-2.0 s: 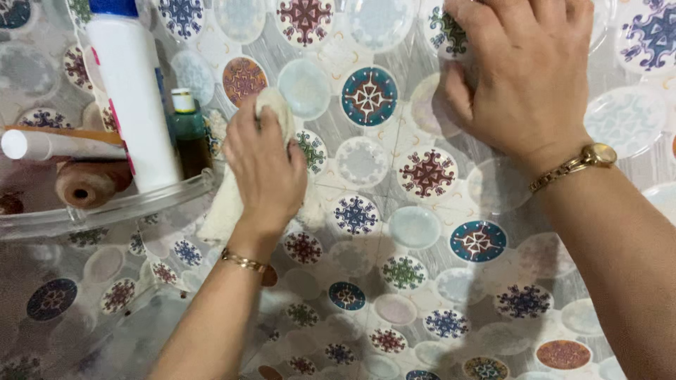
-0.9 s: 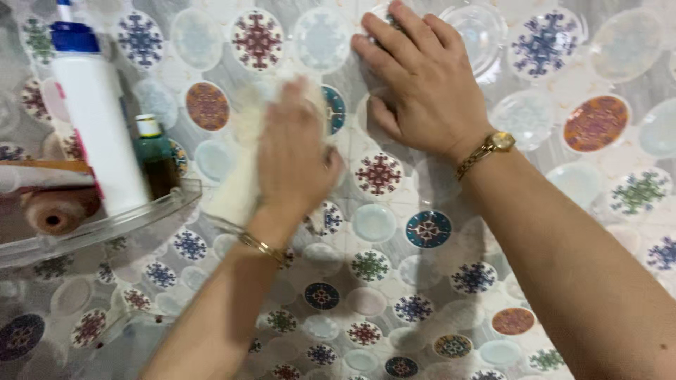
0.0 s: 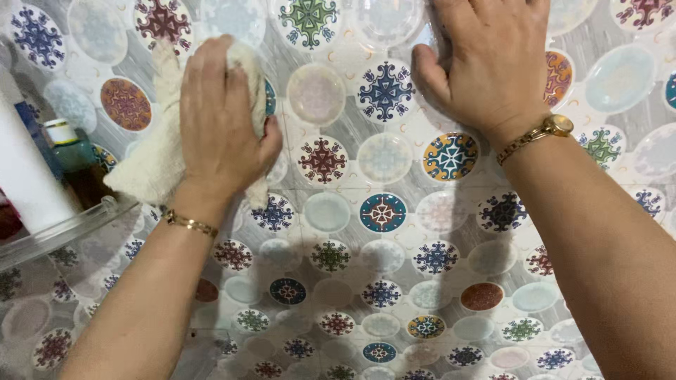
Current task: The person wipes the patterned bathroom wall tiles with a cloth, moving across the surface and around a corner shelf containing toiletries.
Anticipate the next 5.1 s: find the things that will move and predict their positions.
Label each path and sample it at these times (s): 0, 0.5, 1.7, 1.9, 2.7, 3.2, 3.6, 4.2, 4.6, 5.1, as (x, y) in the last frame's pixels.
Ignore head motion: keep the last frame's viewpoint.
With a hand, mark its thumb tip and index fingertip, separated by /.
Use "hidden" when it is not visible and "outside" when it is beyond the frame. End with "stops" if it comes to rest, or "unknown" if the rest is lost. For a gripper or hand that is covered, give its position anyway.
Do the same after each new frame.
cream cleaning cloth: (182, 132) (171, 138) (195, 178) (192, 159) (227, 168) (267, 141) (220, 148) (256, 148) (287, 183) (329, 158)
left hand: (266, 115)/(241, 73) (260, 123)/(231, 90) (277, 163)/(256, 134) (278, 144)/(258, 108) (313, 168)/(289, 122) (353, 156)/(345, 100) (316, 150)/(288, 102) (357, 145)/(317, 98) (378, 181)/(353, 132) (419, 164)/(407, 105)
right hand: (439, 59)/(444, 9) (444, 54)/outside (444, 58)/outside (443, 58)/outside (441, 62)/outside (448, 62)/(453, 7) (449, 67)/outside (447, 66)/(459, 5) (449, 73)/outside (490, 69)/outside

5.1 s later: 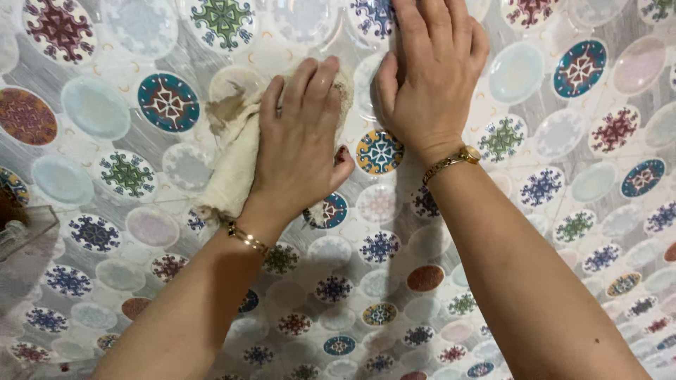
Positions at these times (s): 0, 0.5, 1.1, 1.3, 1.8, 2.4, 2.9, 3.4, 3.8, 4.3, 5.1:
cream cleaning cloth: (254, 146) (191, 153) (212, 151) (237, 112) (240, 152) (260, 146) (245, 135) (275, 150) (245, 118) (283, 133) (291, 121)
left hand: (342, 150)/(327, 94) (288, 145)/(258, 94) (303, 148)/(282, 96) (332, 117)/(311, 56) (328, 165)/(331, 113) (344, 159)/(347, 108) (333, 138)/(319, 84) (356, 150)/(344, 95) (329, 94)/(288, 46) (354, 114)/(326, 73) (368, 101)/(342, 49)
right hand: (398, 63)/outside (407, 72)/(407, 2) (423, 51)/outside (422, 54)/outside (428, 56)/outside (431, 58)/outside (434, 61)/outside (429, 58)/outside (432, 48)/outside (454, 42)/outside (476, 52)/(478, 1)

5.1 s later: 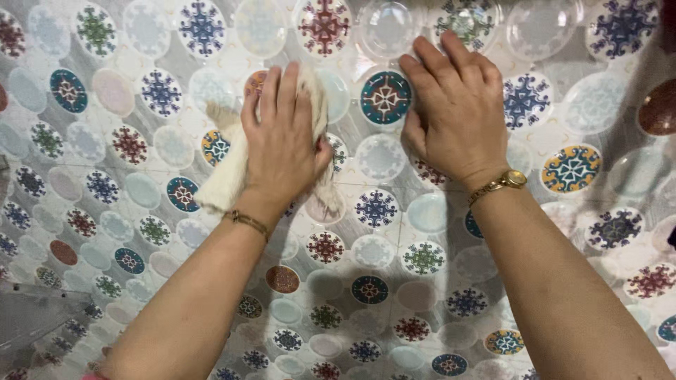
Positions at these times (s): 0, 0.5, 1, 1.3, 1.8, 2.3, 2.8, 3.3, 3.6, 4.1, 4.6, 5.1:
cream cleaning cloth: (248, 148) (257, 157) (284, 145) (298, 152) (318, 153) (307, 160) (307, 193) (297, 229) (312, 217) (295, 215) (294, 208) (366, 245)
left hand: (324, 138)/(301, 94) (329, 147)/(302, 102) (359, 144)/(351, 100) (366, 165)/(367, 118) (386, 167)/(391, 118) (376, 169)/(372, 118) (375, 205)/(378, 167) (357, 228)/(345, 194) (378, 226)/(383, 187) (359, 225)/(358, 189) (364, 220)/(362, 180) (396, 249)/(390, 203)
right hand: (417, 105)/(410, 62) (414, 114)/(406, 68) (420, 116)/(417, 76) (434, 108)/(448, 57) (450, 120)/(466, 69) (446, 128)/(464, 77) (450, 134)/(466, 86) (446, 142)/(459, 98) (446, 144)/(457, 100) (451, 150)/(461, 107) (498, 159)/(507, 111) (476, 219)/(488, 182)

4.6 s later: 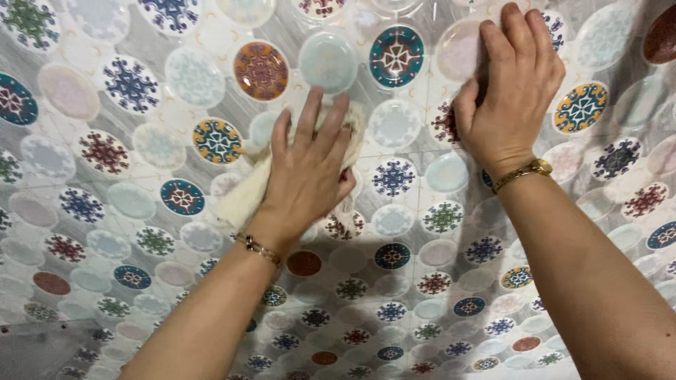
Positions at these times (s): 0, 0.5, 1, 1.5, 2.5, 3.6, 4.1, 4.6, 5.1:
cream cleaning cloth: (269, 174) (354, 201) (416, 268) (433, 277) (441, 192) (389, 219) (375, 212) (340, 217) (316, 218)
left hand: (347, 175)/(339, 132) (384, 200)/(374, 153) (397, 216)/(404, 209) (431, 246)/(427, 205) (394, 245)/(367, 204) (337, 171)/(324, 115) (307, 108)/(310, 43) (281, 73)/(269, 25) (284, 80)/(263, 9)
right hand: (481, 90)/(492, 33) (464, 157)/(474, 116) (445, 203)/(448, 201) (457, 217)/(457, 198) (446, 137)/(447, 124) (359, 149)/(348, 126) (364, 140)/(364, 119) (333, 156)/(326, 128) (319, 150)/(299, 122)

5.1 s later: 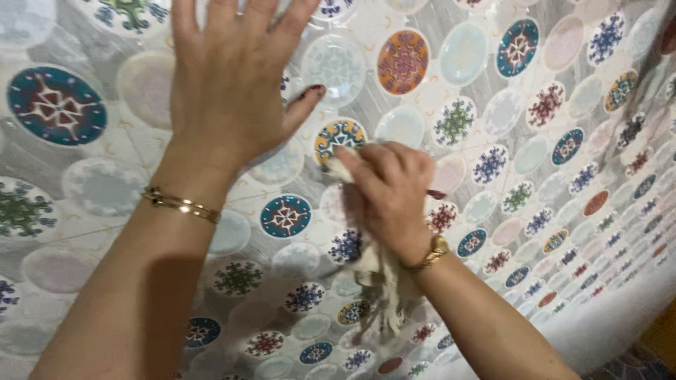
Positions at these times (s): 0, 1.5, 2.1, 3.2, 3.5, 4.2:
cream cleaning cloth: (375, 259) (344, 262) (341, 248) (280, 305) (236, 325) (200, 320)
left hand: (314, 92)/outside (287, 94)/(295, 50) (176, 125)/(172, 75) (111, 181)/(107, 125) (60, 189)/(48, 131) (26, 199)/(18, 152)
right hand: (352, 174)/(336, 144) (335, 193)/(339, 164) (340, 165)/(347, 150) (250, 201)/(238, 192) (202, 200)/(187, 182) (167, 213)/(123, 203)

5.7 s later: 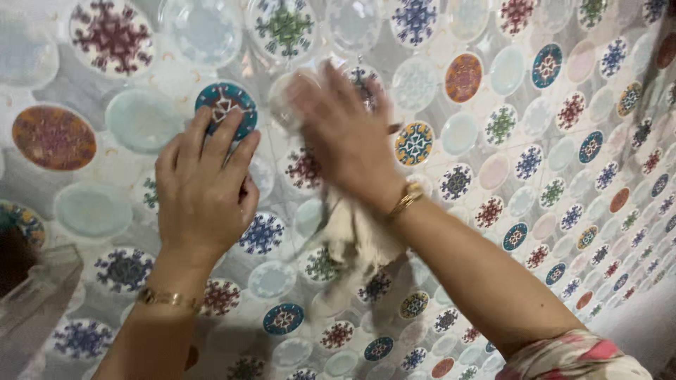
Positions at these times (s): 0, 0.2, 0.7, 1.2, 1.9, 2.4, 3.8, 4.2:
cream cleaning cloth: (349, 216) (427, 167) (382, 230) (555, 174) (530, 207) (513, 216) (503, 224) (505, 226)
left hand: (241, 171)/(252, 135) (243, 171)/(255, 134) (277, 171)/(263, 119) (296, 177)/(277, 133) (432, 212)/(415, 168) (456, 186)/(462, 139) (449, 178)/(456, 137) (448, 174)/(460, 140)
right hand: (318, 126)/(306, 84) (460, 51)/(474, 20) (365, 152)/(369, 112) (587, 111)/(605, 92) (544, 154)/(551, 140) (506, 165)/(511, 152) (499, 164)/(510, 138) (494, 175)/(498, 151)

